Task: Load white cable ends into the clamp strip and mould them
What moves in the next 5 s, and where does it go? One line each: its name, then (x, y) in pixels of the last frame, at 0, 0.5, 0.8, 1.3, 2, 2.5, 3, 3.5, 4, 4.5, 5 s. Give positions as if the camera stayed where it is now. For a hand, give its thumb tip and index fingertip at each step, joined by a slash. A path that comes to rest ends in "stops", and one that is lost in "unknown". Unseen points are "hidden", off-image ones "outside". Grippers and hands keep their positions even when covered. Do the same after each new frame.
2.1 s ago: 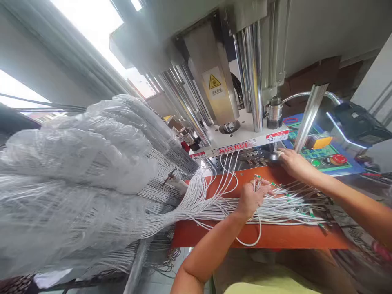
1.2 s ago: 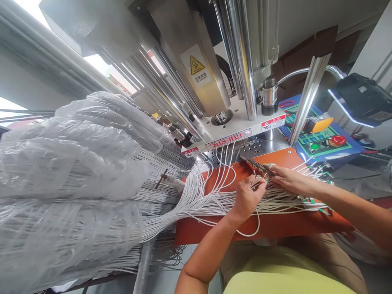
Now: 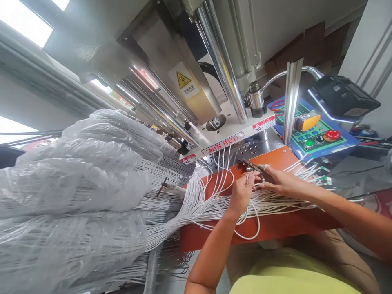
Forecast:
left hand: (255, 176)/(260, 175) (246, 168)/(246, 169) (255, 178)/(256, 178) (255, 179)/(256, 179) (254, 179)/(255, 181) (254, 177)/(257, 178) (241, 162)/(241, 162) (238, 166)/(237, 160) (248, 172)/(250, 171) stops
right hand: (260, 184)/(263, 178) (260, 182)/(262, 178) (260, 182)/(264, 179) (260, 182)/(260, 174) (260, 182)/(264, 178) (259, 181)/(260, 176) (259, 183)/(258, 173) (259, 181)/(258, 172) (258, 181)/(263, 178) (258, 181)/(266, 180) (258, 180)/(259, 175)

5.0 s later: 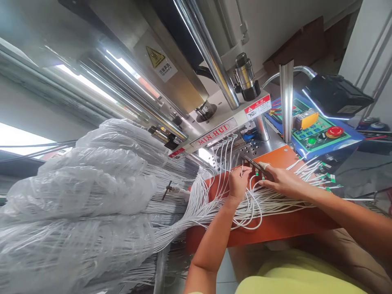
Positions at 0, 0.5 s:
left hand: (249, 171)/(252, 171) (231, 163)/(230, 159)

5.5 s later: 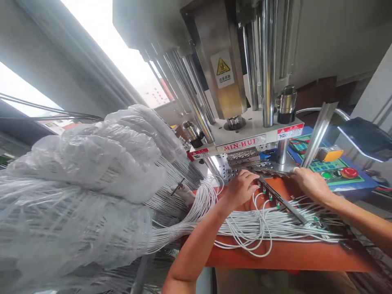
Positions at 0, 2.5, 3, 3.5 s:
dark metal clamp strip: (282, 202) (247, 151) (248, 154) (245, 155)
small bunch of white cables: (262, 204) (239, 173) (241, 167) (237, 171)
left hand: (256, 187)/(259, 178) (243, 160)/(244, 154) (239, 158)/(242, 152) (235, 183)/(237, 175)
right hand: (293, 175)/(295, 178) (259, 156)/(252, 155) (262, 159)/(249, 155) (254, 158)/(248, 156)

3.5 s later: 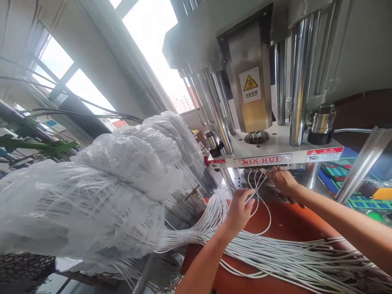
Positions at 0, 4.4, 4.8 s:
left hand: (251, 201)/(255, 192) (278, 246)/(277, 253) (274, 241)/(271, 257)
right hand: (276, 176)/(268, 172) (293, 249)/(294, 252) (297, 236)/(284, 230)

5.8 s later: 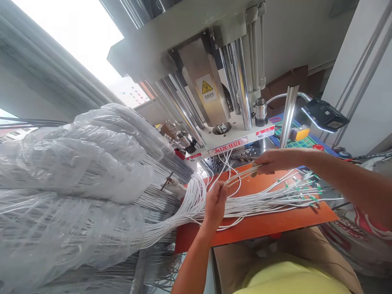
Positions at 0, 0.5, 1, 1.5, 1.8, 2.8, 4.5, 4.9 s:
dark metal clamp strip: (252, 161) (252, 161) (252, 161) (252, 161) (252, 161) hidden (264, 167) (263, 168)
small bunch of white cables: (240, 176) (266, 201) (276, 193) (270, 189) (269, 190) (251, 188) hidden (248, 183)
left hand: (229, 187)/(230, 194) (275, 208)/(274, 209) (280, 190)/(283, 204) (270, 184)/(275, 193) (274, 180)/(275, 193) (259, 186)/(260, 188) unknown
right hand: (257, 177)/(261, 180) (272, 197)/(275, 202) (283, 192)/(287, 195) (283, 167)/(268, 158) (273, 193)/(258, 175) unknown

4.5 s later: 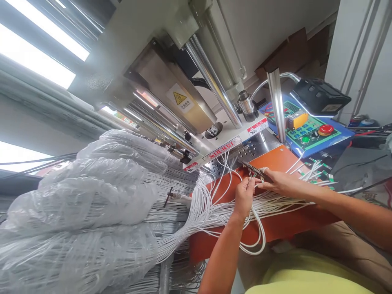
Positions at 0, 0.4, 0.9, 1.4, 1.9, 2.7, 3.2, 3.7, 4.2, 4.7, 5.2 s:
right hand: (258, 184)/(266, 181) (258, 184)/(265, 181) (258, 184)/(265, 181) (258, 184)/(264, 181) (258, 183)/(265, 180) (258, 185)/(263, 180) (258, 184)/(261, 179) (258, 184)/(263, 180) (257, 184)/(265, 181) (258, 184)/(258, 177) (258, 184)/(259, 178)

